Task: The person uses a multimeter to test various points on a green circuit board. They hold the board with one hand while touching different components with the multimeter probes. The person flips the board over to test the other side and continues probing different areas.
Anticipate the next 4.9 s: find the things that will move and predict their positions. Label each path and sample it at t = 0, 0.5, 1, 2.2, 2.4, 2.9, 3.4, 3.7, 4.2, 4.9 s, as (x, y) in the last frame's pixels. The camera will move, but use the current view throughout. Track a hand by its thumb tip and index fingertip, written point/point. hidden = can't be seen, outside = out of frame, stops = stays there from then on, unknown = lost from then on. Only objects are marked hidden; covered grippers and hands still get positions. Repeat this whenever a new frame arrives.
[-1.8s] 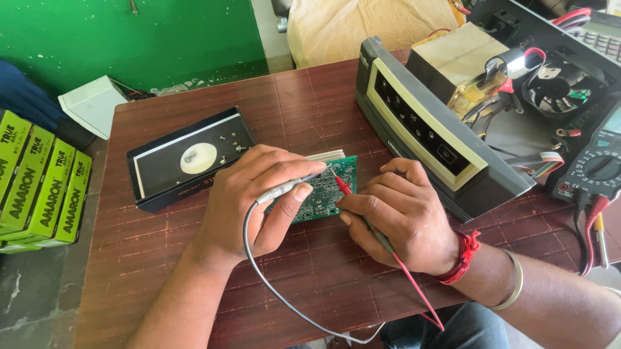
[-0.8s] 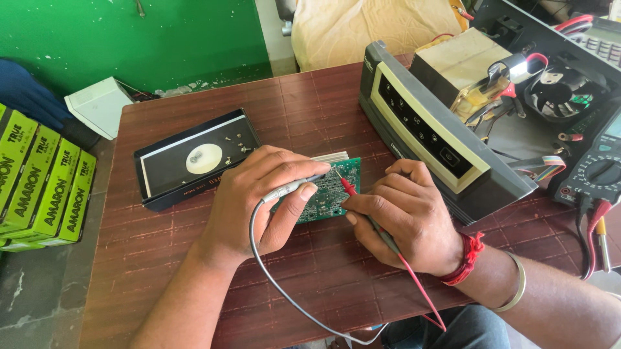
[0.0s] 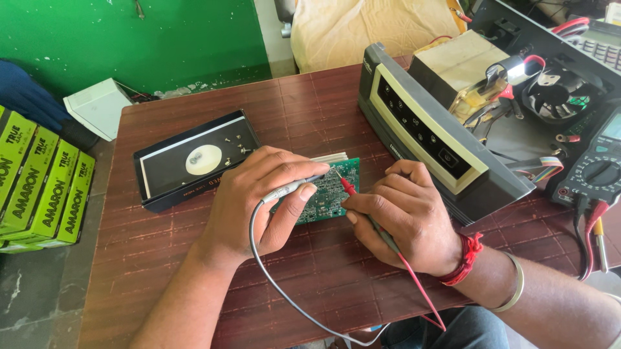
gray and black multimeter probe: (292, 187) (292, 186) (291, 186) (282, 189) (283, 189) (285, 190) (286, 190) (288, 187) (294, 201) (296, 204)
red multimeter probe: (369, 216) (368, 216) (367, 215) (367, 213) (368, 213) (368, 213) (363, 215) (365, 215) (394, 203) (399, 181)
left hand: (313, 184)/(322, 167) (314, 183)/(323, 166) (313, 183)/(322, 168) (305, 182)/(318, 169) (305, 183)/(316, 169) (307, 181)/(319, 172) (307, 181)/(319, 171) (309, 178)/(320, 167) (311, 196)/(323, 176) (311, 197)/(326, 179)
right hand: (350, 212)/(350, 203) (352, 212)/(350, 203) (352, 211)/(351, 202) (349, 216)/(348, 203) (350, 213)/(348, 201) (351, 210)/(350, 200) (348, 216)/(343, 202) (349, 213)/(343, 201) (375, 194)/(371, 179) (380, 179)/(363, 167)

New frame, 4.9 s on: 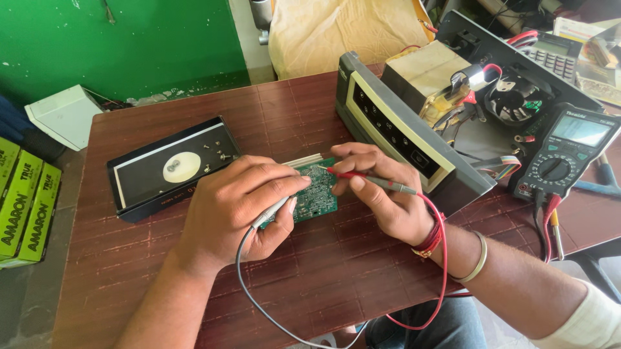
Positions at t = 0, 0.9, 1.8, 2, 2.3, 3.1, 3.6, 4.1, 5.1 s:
green circuit board: (296, 194) (296, 194) (296, 194) (296, 194) (296, 194) (296, 194) (278, 197) (279, 190) (281, 186)
gray and black multimeter probe: (276, 207) (274, 207) (270, 211) (271, 212) (270, 212) (199, 176) (191, 196) (193, 202) (194, 222)
red multimeter probe: (374, 181) (366, 182) (362, 183) (362, 183) (362, 182) (371, 159) (353, 156) (356, 145) (371, 159)
left hand: (290, 199)/(304, 181) (290, 198)/(303, 182) (292, 194)/(304, 182) (293, 194)/(305, 183) (293, 194)/(305, 183) (217, 156)/(220, 133) (205, 183)/(198, 170) (205, 192)/(202, 181) unknown
right hand: (356, 180)/(340, 169) (342, 181)/(331, 169) (342, 182)/(329, 170) (343, 182)/(329, 171) (342, 183)/(329, 171) (352, 154)/(345, 134) (332, 160)/(328, 133) (334, 156)/(330, 123) (345, 152)/(330, 138)

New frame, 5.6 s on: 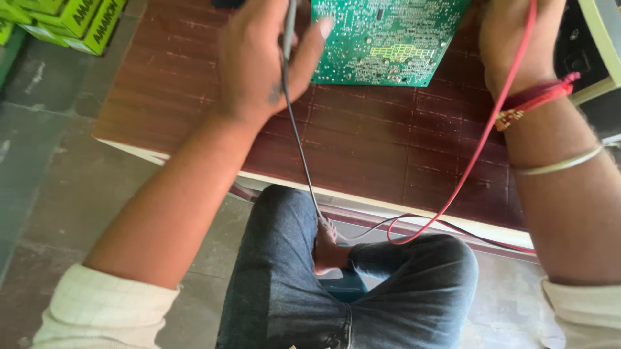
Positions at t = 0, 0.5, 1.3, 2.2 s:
green circuit board: (384, 35) (367, 49) (368, 96) (360, 92)
gray and black multimeter probe: (289, 24) (285, 36) (276, 87) (272, 82)
red multimeter probe: hidden hidden (467, 120) (439, 117)
left hand: (317, 16)/(298, 6) (340, 53)/(304, 18) (306, 105)/(283, 77) (293, 83)/(284, 61)

